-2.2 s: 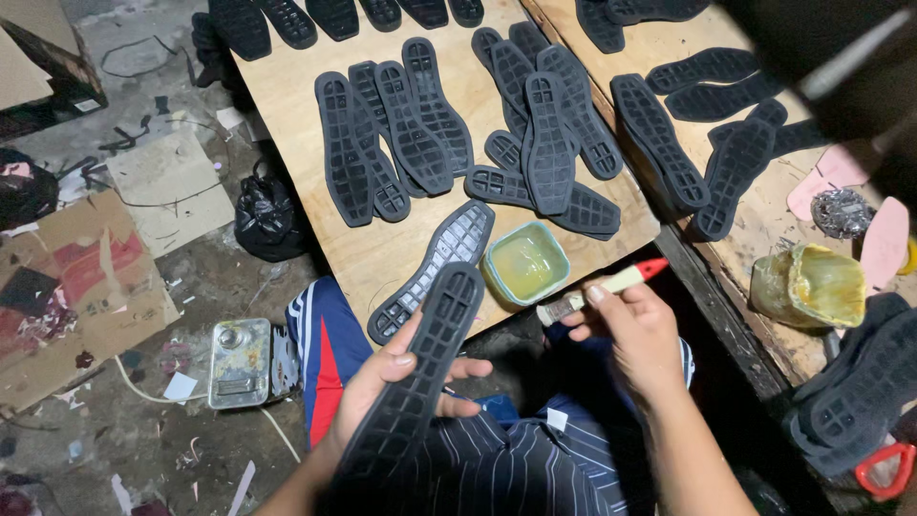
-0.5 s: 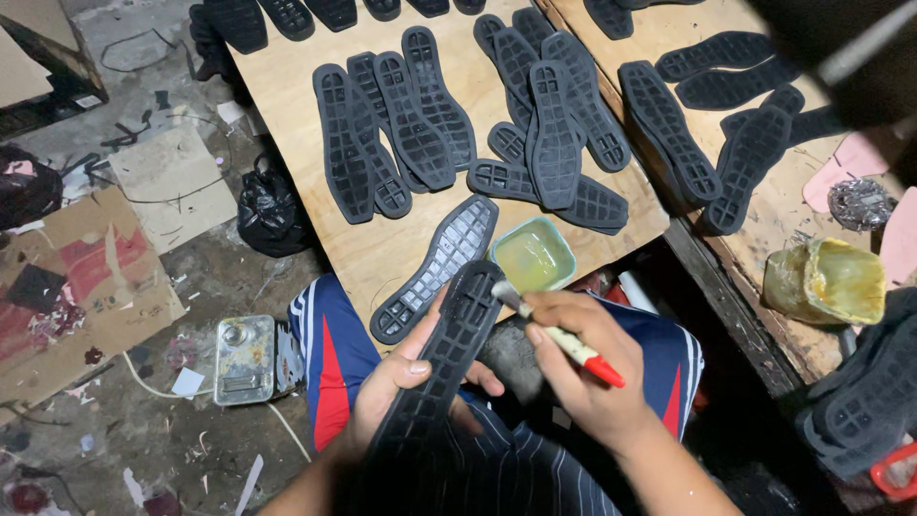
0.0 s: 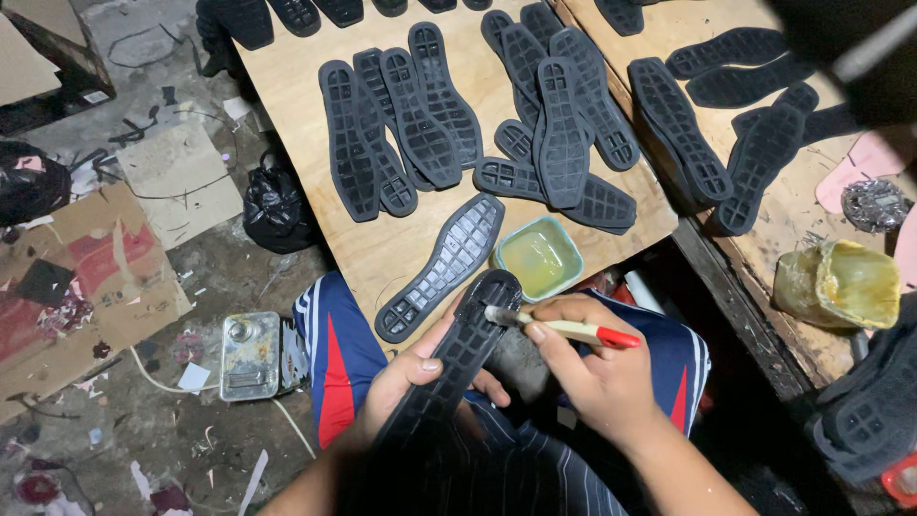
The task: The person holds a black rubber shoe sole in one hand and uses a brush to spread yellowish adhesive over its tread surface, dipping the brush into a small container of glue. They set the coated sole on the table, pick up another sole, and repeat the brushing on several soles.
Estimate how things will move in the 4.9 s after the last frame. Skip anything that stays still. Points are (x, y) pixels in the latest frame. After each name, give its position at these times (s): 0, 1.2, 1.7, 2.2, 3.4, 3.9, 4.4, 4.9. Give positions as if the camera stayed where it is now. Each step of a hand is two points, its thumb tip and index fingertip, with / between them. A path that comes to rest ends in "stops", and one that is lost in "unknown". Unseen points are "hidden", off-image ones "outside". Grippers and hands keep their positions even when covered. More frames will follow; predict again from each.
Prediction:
black rubber shoe sole: (441, 378) (423, 354) (454, 353) (454, 345) (454, 291) (459, 276) (437, 280) (444, 255)
red-tipped glue brush: (563, 328) (600, 307) (611, 301) (574, 328) (572, 363) (534, 413) (557, 264) (588, 323)
left hand: (437, 361)/(486, 306) (383, 364)/(448, 277) (408, 383)/(473, 289) (421, 365)/(471, 281) (412, 291)/(464, 211) (415, 279)/(460, 197) (396, 282)/(438, 202) (408, 270)/(442, 185)
right hand: (538, 334)/(543, 318) (593, 300)/(580, 305) (603, 302)/(602, 287) (559, 341)/(558, 321) (555, 375)/(558, 347) (511, 421)/(508, 400) (545, 273)/(549, 257) (593, 315)/(581, 307)

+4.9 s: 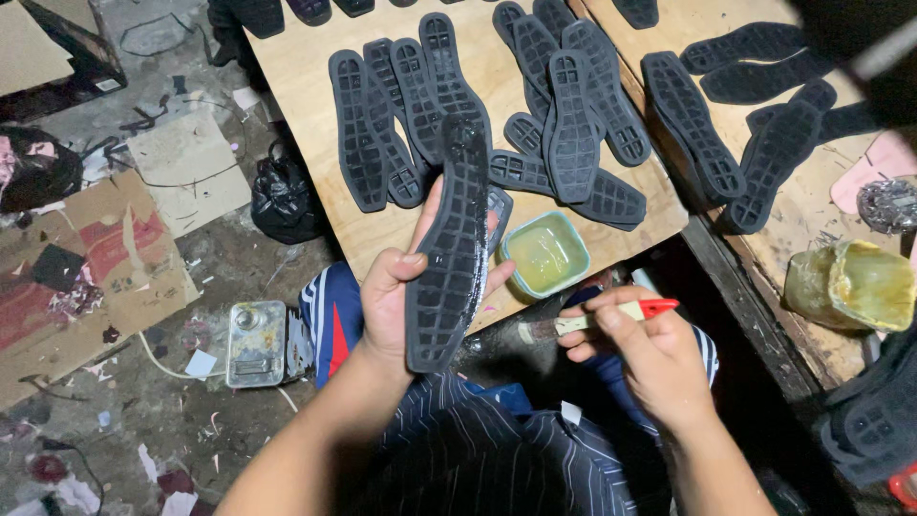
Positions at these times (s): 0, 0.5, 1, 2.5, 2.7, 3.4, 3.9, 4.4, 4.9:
black rubber shoe sole: (451, 247) (475, 236) (479, 238) (507, 263) (486, 255) (418, 281) (481, 275) (487, 283) (480, 315)
red-tipped glue brush: (595, 318) (551, 359) (552, 391) (524, 387) (576, 436) (594, 257) (587, 300) (541, 343) (574, 312)
left hand: (415, 260)/(451, 177) (443, 255)/(475, 163) (445, 246)/(478, 160) (428, 222)/(516, 192) (405, 212)/(492, 177) (289, 253)/(425, 194) (404, 242)/(485, 197) (407, 247)/(492, 208) (391, 265)/(501, 244)
right hand: (600, 311)/(587, 303) (535, 374)/(541, 356) (524, 402)/(534, 377) (506, 405)/(523, 370) (546, 433)/(543, 396) (584, 269)/(590, 252) (585, 307)/(587, 287) (525, 350)/(535, 329) (562, 310)/(574, 291)

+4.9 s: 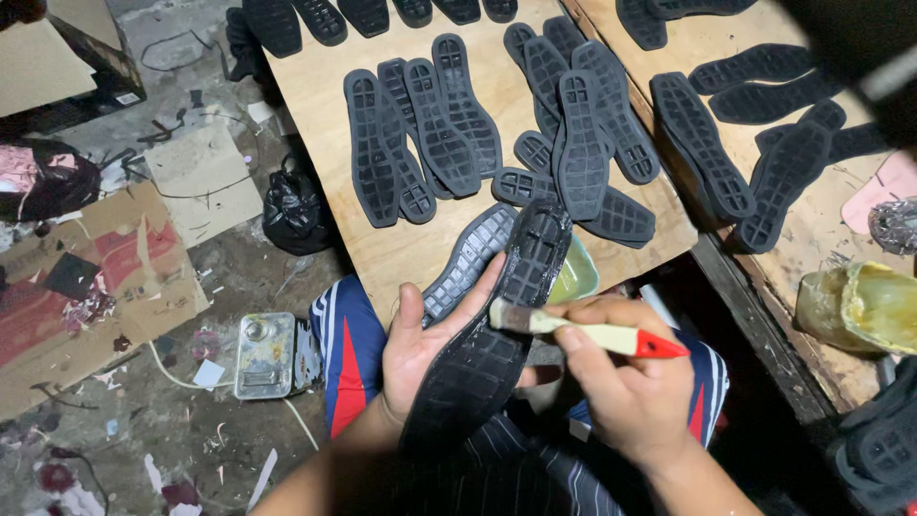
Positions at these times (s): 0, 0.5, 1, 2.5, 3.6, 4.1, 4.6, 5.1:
black rubber shoe sole: (490, 333) (488, 334) (486, 290) (453, 362) (435, 360) (450, 330) (461, 291) (480, 250)
red-tipped glue brush: (585, 331) (604, 290) (530, 355) (606, 262) (614, 299) (548, 361) (544, 369) (513, 425)
left hand: (403, 282)/(511, 262) (409, 281)/(514, 265) (400, 236)/(500, 209) (385, 320)/(495, 301) (358, 322)/(473, 301) (382, 290)/(477, 264) (378, 239)/(489, 218) (403, 202)/(490, 173)
right hand: (572, 329)/(584, 310) (583, 305)/(589, 284) (516, 362)/(518, 345) (589, 272)/(592, 255) (610, 296)/(616, 282) (537, 361)/(538, 336) (524, 382)/(523, 357) (496, 423)/(516, 388)

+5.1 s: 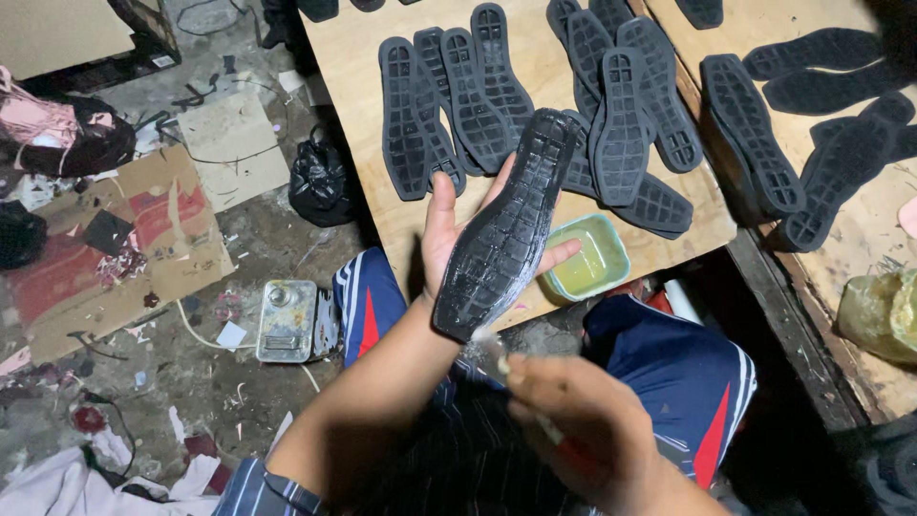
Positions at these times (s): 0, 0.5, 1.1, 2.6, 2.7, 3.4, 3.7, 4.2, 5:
black rubber shoe sole: (509, 229) (519, 228) (514, 259) (448, 343) (444, 339) (424, 332) (408, 334) (443, 342) (465, 360)
red-tipped glue brush: (533, 406) (524, 378) (565, 325) (738, 255) (705, 258) (655, 261) (597, 266) (653, 311) (651, 301)
left hand: (434, 175)/(525, 151) (443, 176)/(537, 151) (438, 205)/(540, 184) (354, 296)/(483, 284) (349, 293)/(479, 280) (308, 287)/(462, 258) (310, 289)/(438, 250) (392, 287)/(469, 256) (447, 310)/(513, 290)
right hand: (516, 403)/(539, 369) (502, 369)/(501, 366) (543, 329)/(550, 315) (735, 250)/(743, 239) (712, 247)/(731, 235) (657, 266)/(660, 252) (582, 272)/(588, 254) (668, 290)/(649, 284) (630, 314)/(642, 292)

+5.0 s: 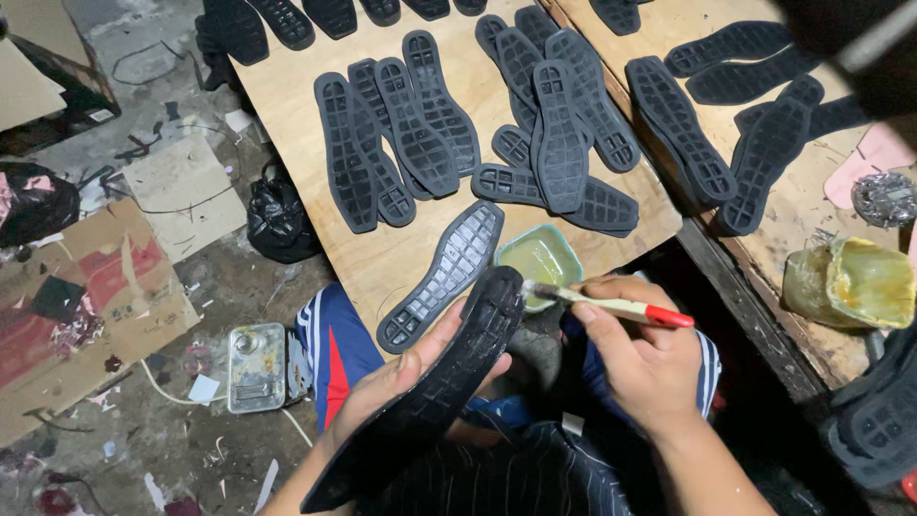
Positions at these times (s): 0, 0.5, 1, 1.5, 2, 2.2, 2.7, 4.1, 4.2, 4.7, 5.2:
black rubber shoe sole: (430, 390) (435, 395) (441, 380) (445, 357) (445, 331) (448, 327) (432, 296) (453, 264) (461, 264) (592, 148) outside
red-tipped glue brush: (606, 304) (603, 307) (604, 292) (549, 334) (540, 357) (603, 299) (624, 311) (586, 268) stops
left hand: (401, 344)/(472, 310) (417, 353)/(479, 321) (420, 330)/(484, 308) (396, 303)/(472, 275) (377, 271)/(470, 245) (376, 276)/(470, 252) (354, 244)/(449, 209) (378, 282)/(402, 201) (380, 278)/(402, 210) (375, 276)/(362, 266) (352, 303)/(336, 290)
right hand: (588, 319)/(596, 296) (579, 315)/(590, 292) (580, 299)/(590, 277) (522, 340)/(529, 328) (516, 360)/(524, 346) (573, 303)/(579, 284) (607, 315)/(607, 292) (543, 356)/(533, 291) (549, 344)/(534, 278) (675, 213)/(669, 138) outside

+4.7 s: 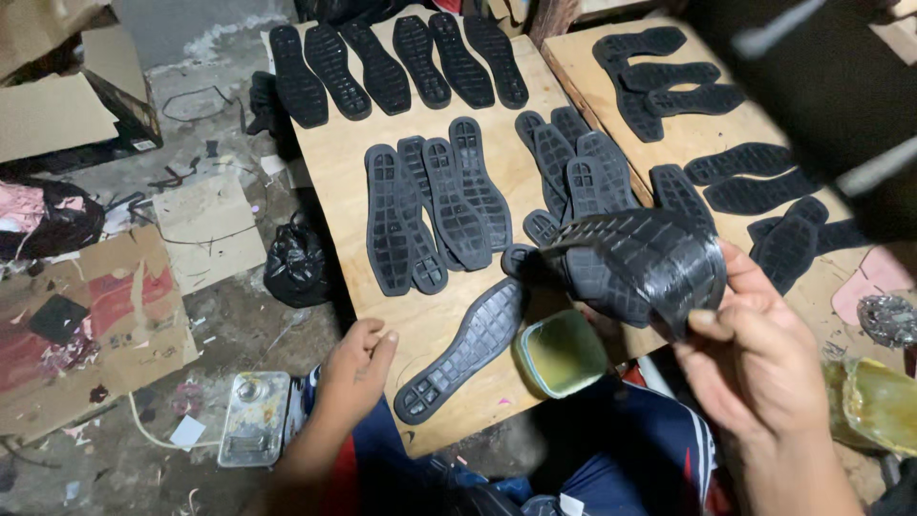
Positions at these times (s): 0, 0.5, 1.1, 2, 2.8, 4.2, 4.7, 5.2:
black rubber shoe sole: (630, 251) (584, 83) (557, 75) (553, 95) stops
red-tipped glue brush: (603, 352) (603, 352) (603, 352) (603, 352) (603, 352) (591, 344) (612, 375) (648, 415)
black rubber shoe sole: (463, 348) (463, 348) (463, 348) (463, 348) (463, 348) outside (402, 499) (484, 488)
left hand: (393, 336)/(380, 324) (364, 359)/(350, 344) (370, 369)/(347, 353) (369, 358)/(355, 347) (404, 345)/(393, 327) (390, 441)/(428, 405) (402, 444)/(447, 392) (489, 485)/(523, 374)
right hand: (705, 319)/(700, 249) (613, 97)/(617, 69) (581, 104)/(599, 92) (588, 129)/(595, 126) (674, 382)/(681, 383) (580, 350)/(584, 340) (618, 375)/(612, 363) (634, 423)/(640, 398)

